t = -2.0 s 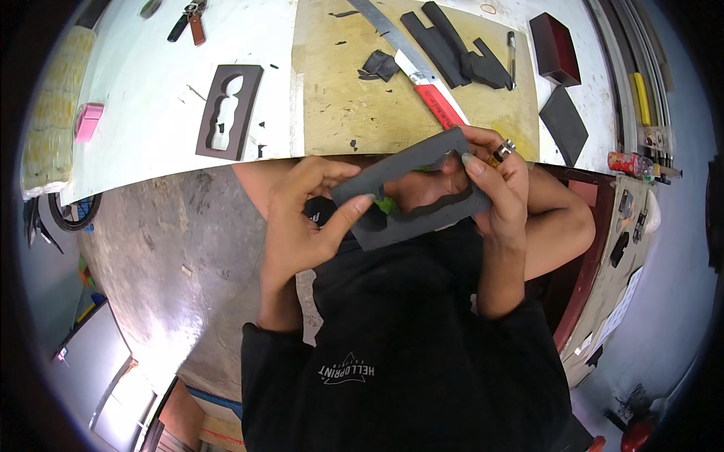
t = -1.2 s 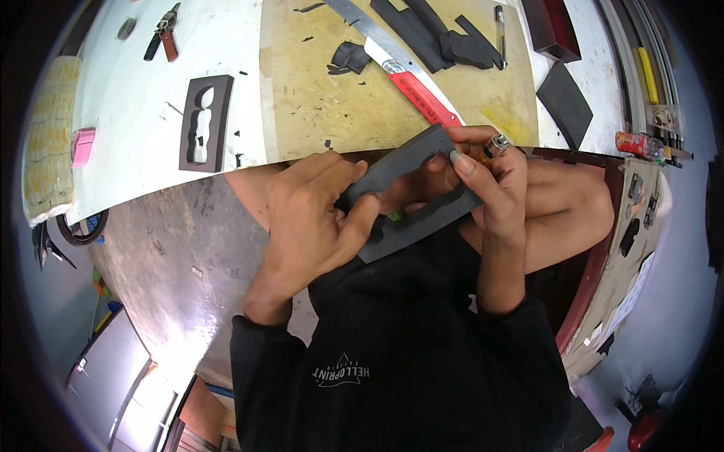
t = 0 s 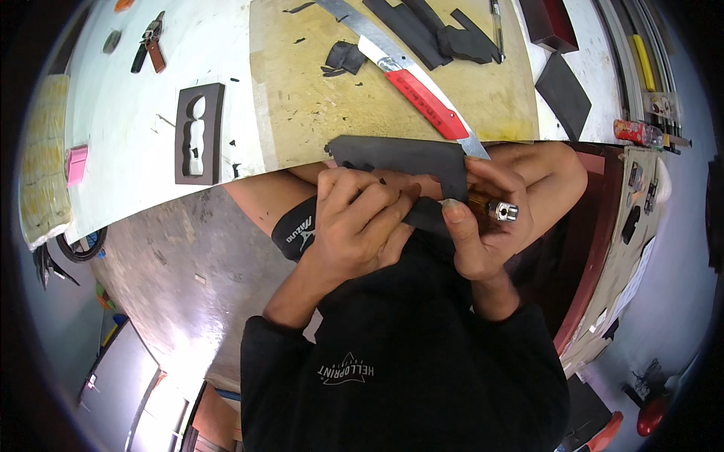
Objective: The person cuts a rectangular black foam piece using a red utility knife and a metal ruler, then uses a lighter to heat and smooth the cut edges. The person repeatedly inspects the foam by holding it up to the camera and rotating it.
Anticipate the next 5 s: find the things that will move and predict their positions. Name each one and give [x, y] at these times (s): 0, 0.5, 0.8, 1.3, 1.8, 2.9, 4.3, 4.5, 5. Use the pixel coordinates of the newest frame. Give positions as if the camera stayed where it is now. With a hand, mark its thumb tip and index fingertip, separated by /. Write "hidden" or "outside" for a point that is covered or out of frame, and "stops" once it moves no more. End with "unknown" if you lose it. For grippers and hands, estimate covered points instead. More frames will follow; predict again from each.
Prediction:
black foam block with cut-out: [402, 175] [367, 182] [339, 167] [353, 166] [351, 121] [412, 149] stops
yellow lighter: [496, 210] [499, 199] [483, 192] [463, 164] [454, 149] [416, 152] [413, 144] [431, 142] [427, 146]
left hand: [395, 220]/[414, 195] [400, 214]/[393, 185] [394, 212]/[369, 178] [346, 243]/[342, 196] [337, 161]/[323, 125] [369, 182]/[383, 175] [371, 177]/[383, 168] stops
right hand: [439, 210]/[474, 160] [465, 207]/[477, 157] [448, 196]/[459, 160] [436, 170]/[440, 138] [420, 156]/[426, 138] [423, 135]/[387, 154] [414, 120]/[382, 138] [462, 122]/[413, 121] [451, 131]/[413, 135]

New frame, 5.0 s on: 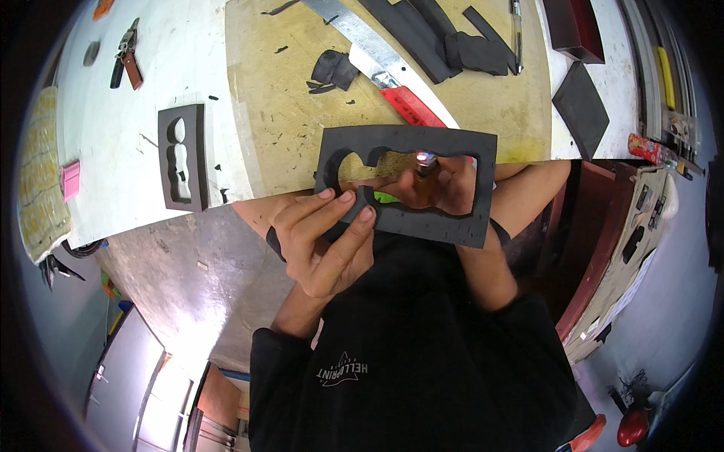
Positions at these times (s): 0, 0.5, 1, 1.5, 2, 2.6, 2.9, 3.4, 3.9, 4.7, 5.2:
black foam block with cut-out: [407, 183] [424, 201] [422, 200] [427, 201] [427, 208] [420, 213] [420, 214] [420, 212] [420, 210] [430, 218] [440, 231]
yellow lighter: [425, 176] [472, 185] [465, 184] [469, 189] [472, 192] [413, 207] [404, 209] [404, 204] [405, 203] [428, 186] [447, 172]
left hand: [365, 210]/[373, 212] [377, 230]/[385, 228] [375, 232]/[379, 229] [386, 241]/[390, 239] [386, 246]/[392, 241] [388, 265]/[407, 264] [391, 261]/[408, 263] [394, 259]/[408, 261] [397, 256]/[409, 259] [386, 249]/[390, 254] [392, 254]/[399, 260]
right hand: [453, 161]/[411, 162] [403, 170]/[419, 139] [403, 182]/[418, 143] [407, 175]/[424, 148] [408, 188]/[427, 156] [410, 190]/[385, 207] [410, 177]/[385, 212] [383, 221]/[380, 201] [383, 223]/[379, 199] [384, 196]/[384, 149] [401, 237]/[396, 138]

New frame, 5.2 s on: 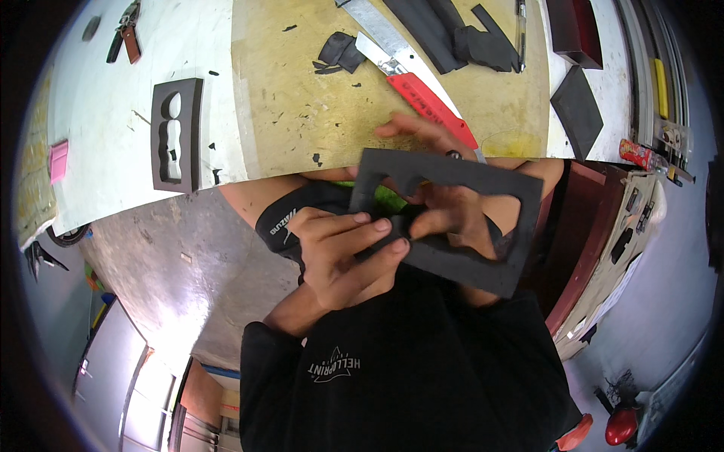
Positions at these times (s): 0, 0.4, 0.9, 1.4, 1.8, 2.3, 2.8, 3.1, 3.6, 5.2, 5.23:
black foam block with cut-out: [445, 217] [440, 199] [373, 149] [371, 147] [371, 144] [359, 150] [366, 145] [325, 140] [313, 138] [285, 96] [285, 98]
yellow lighter: [454, 157] [477, 200] [423, 235] [391, 219] [395, 217] [424, 218] [429, 189] [451, 187] [501, 105] stops
red utility knife: [419, 96] [419, 96] [419, 96] [419, 96] [419, 96] [419, 96] [419, 96] [419, 96] [419, 96] [427, 107] [431, 118]
left hand: [392, 242]/[403, 246] [382, 234]/[376, 223] [344, 206]/[315, 165] [347, 180]/[331, 138] [347, 175]/[333, 135] [329, 168]/[320, 136] [333, 230]/[295, 124] [339, 181]/[285, 151] [297, 176]/[261, 136] [274, 156]/[233, 135] [275, 155]/[228, 136]
right hand: [406, 222]/[402, 122] [429, 192]/[434, 174] [406, 218]/[380, 174] [412, 202]/[371, 163] [401, 202]/[372, 162] [415, 198]/[408, 141] [429, 179]/[414, 132] [425, 179]/[445, 136] [482, 111]/[503, 94] [436, 128]/[439, 99] [435, 136]/[435, 108]

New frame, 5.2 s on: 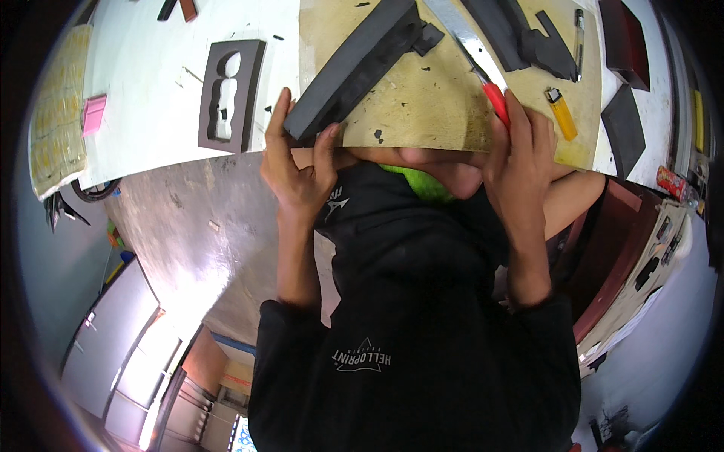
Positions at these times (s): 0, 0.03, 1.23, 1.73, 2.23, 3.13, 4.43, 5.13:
black foam block with cut-out: [353, 68] [353, 69] [362, 76] [358, 83] [353, 88] [353, 90] [335, 79] [396, 103]
red utility knife: [496, 99] [499, 110] [386, 141] [385, 144] [382, 141] [382, 142] [453, 108] [471, 120]
left hand: [333, 126]/[294, 99] [334, 125]/[289, 99] [331, 123]/[310, 97] [333, 125]/[322, 103] [331, 121]/[316, 100] [330, 122]/[312, 99] [337, 136]/[265, 86] [376, 162]/[344, 135]
right hand: [499, 122]/[504, 94] [497, 130]/[501, 102] [388, 159]/[396, 125] [387, 161]/[394, 127] [385, 158]/[394, 124] [383, 159]/[390, 127] [466, 133]/[468, 109] [395, 148]/[404, 138]

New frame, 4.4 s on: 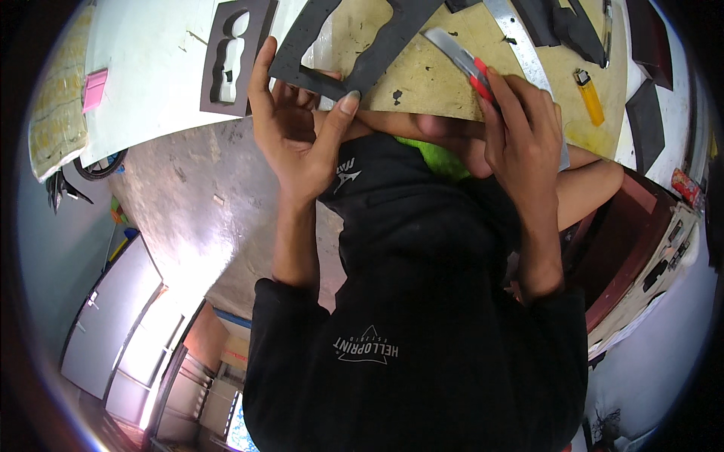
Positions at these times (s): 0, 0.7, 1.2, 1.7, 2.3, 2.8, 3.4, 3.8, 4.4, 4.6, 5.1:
black foam block with cut-out: [353, 36] [423, 61] [392, 48] [408, 46] [479, 79] [504, 117] [509, 115] [508, 116] [442, 62] [463, 82] [479, 89]
yellow lighter: [589, 98] [589, 98] [588, 116] [592, 114] [463, 157] [441, 147] [445, 138] [441, 144] [507, 140] [492, 137] [523, 117]
red utility knife: [481, 77] [502, 89] stops
left hand: [353, 98]/[275, 42] [396, 127]/[366, 87] [385, 123]/[305, 75] [400, 133]/[304, 60] [409, 133]/[346, 104] [411, 147]/[409, 153] [416, 145]/[408, 151] [413, 145]/[407, 152] [421, 149]/[378, 115] [424, 152]/[386, 124] [428, 147]/[394, 120]
right hand: [492, 105]/[496, 80] [419, 111]/[430, 101] [568, 86]/[571, 82] [573, 116]/[588, 102] [474, 116]/[440, 157] [459, 127]/[424, 135] [465, 115]/[428, 132] [454, 124]/[433, 136] [469, 142]/[472, 107] [441, 133]/[460, 105] [497, 97]/[485, 108]

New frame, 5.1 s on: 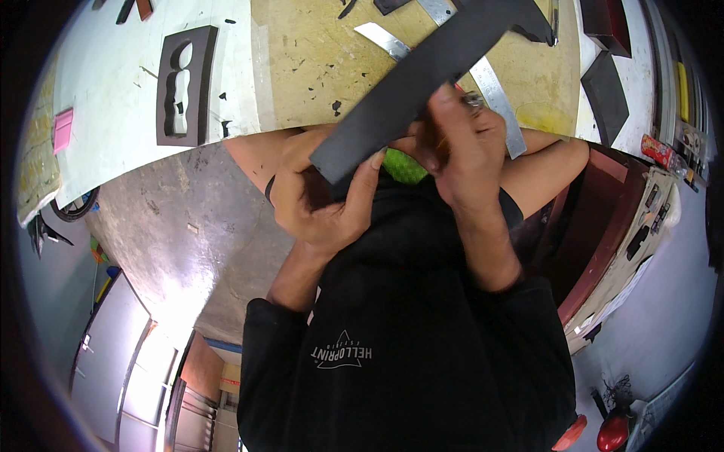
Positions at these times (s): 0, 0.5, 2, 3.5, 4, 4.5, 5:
black foam block with cut-out: [413, 88] [381, 56] [409, 86] [366, 133] [366, 133] [376, 114] [386, 100]
yellow lighter: [466, 108] [505, 145] [492, 133] [451, 181] [455, 165] [467, 155] [473, 147]
left hand: [370, 153]/[331, 133] [358, 147]/[325, 109] [335, 137]/[329, 104] [321, 117]/[326, 99] [307, 105]/[330, 123] [352, 147]/[353, 140] [370, 168]/[361, 132]
right hand: [431, 93]/[422, 106] [453, 122]/[454, 113] [441, 117]/[442, 90] [397, 186]/[406, 163] [401, 176]/[409, 157] [409, 159]/[412, 138] [418, 146]/[417, 125]

